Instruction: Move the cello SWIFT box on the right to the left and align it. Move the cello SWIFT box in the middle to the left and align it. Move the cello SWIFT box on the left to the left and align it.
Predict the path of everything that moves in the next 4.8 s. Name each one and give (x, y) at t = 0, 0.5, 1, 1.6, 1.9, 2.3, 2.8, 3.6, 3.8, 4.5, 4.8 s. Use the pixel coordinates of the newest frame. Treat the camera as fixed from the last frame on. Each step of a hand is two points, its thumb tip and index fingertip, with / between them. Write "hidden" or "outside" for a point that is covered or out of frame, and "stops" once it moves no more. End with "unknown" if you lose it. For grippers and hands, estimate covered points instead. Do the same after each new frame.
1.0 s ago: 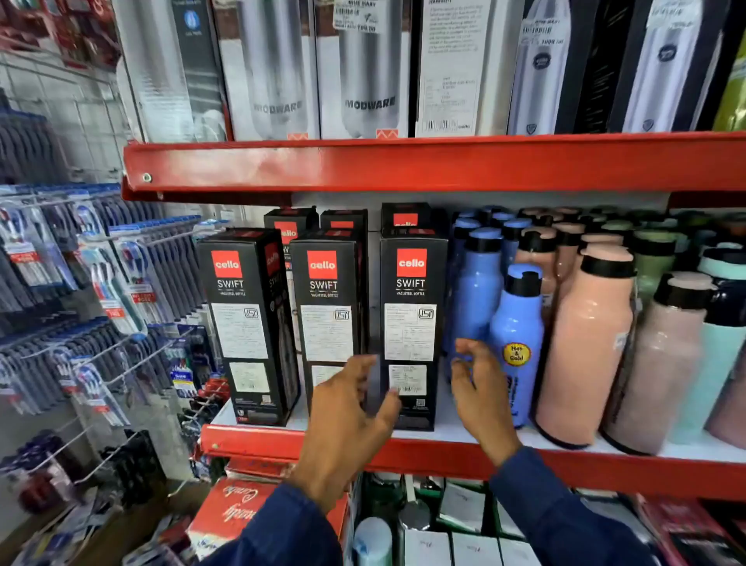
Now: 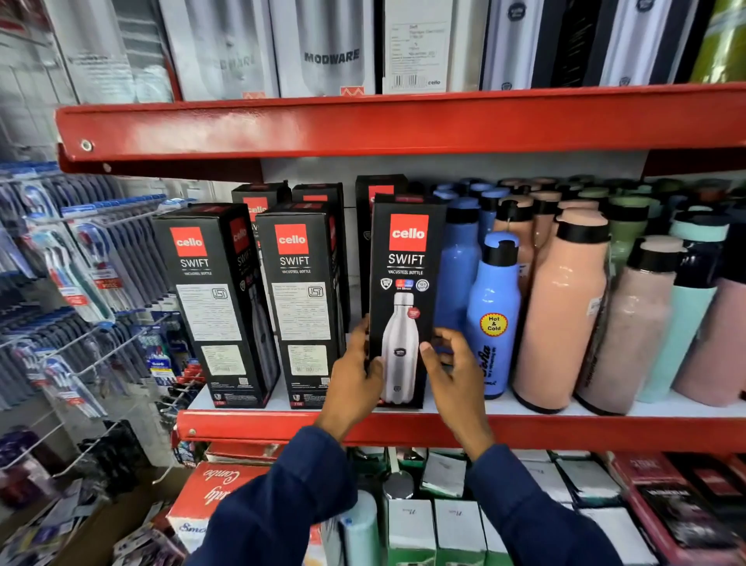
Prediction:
black cello SWIFT bottle box: (303, 306) (303, 306) (301, 304) (270, 294) (293, 292) (310, 306) (298, 307) stops
black cello SWIFT bottle box: (219, 307) (219, 307) (219, 307) (219, 307) (219, 307) (219, 307) (219, 307) (202, 294) (192, 292) (230, 296) (223, 309)
left hand: (377, 358)/(369, 313) (362, 381)/(357, 355) (310, 359)/(280, 332) (290, 368)/(260, 327) (270, 354)/(266, 304) (289, 352)/(290, 316) (243, 360)/(254, 359) (220, 361)/(180, 312) (190, 360)/(178, 302) (219, 374)/(221, 367) (208, 396)/(209, 384)
right hand: (424, 345)/(428, 332) (438, 369)/(437, 353) (332, 374)/(338, 339) (342, 366)/(336, 341) (321, 361)/(329, 324) (337, 364)/(343, 336) (337, 374)/(325, 355) (234, 357)/(235, 330) (221, 358)/(246, 326) (246, 389)/(256, 362) (244, 414)/(251, 380)

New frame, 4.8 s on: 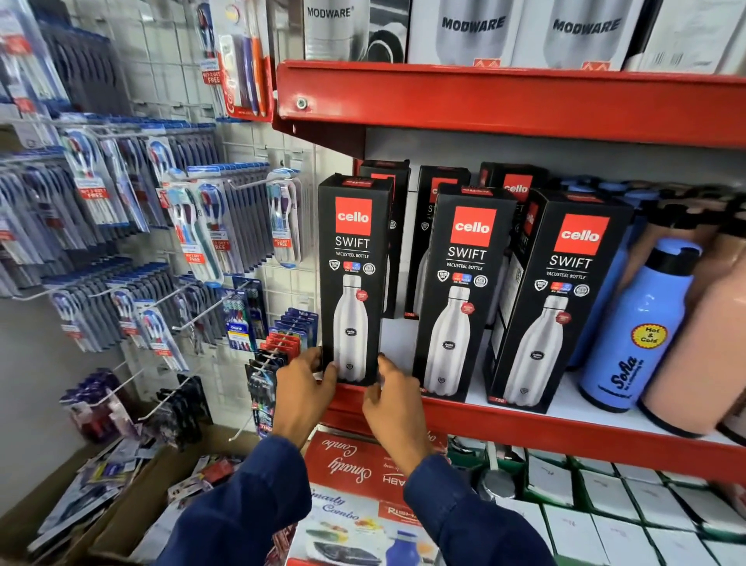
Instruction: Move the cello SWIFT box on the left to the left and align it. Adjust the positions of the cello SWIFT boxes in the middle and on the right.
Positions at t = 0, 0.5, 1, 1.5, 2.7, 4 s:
left hand: (332, 364)/(328, 353) (329, 361)/(317, 346) (382, 375)/(385, 352) (437, 380)/(413, 348) (440, 386)/(438, 362) (525, 401)/(499, 364)
right hand: (374, 387)/(375, 354) (373, 385)/(376, 353) (459, 397)/(457, 379) (458, 399)/(477, 360) (507, 408)/(510, 385) (542, 408)/(539, 377)

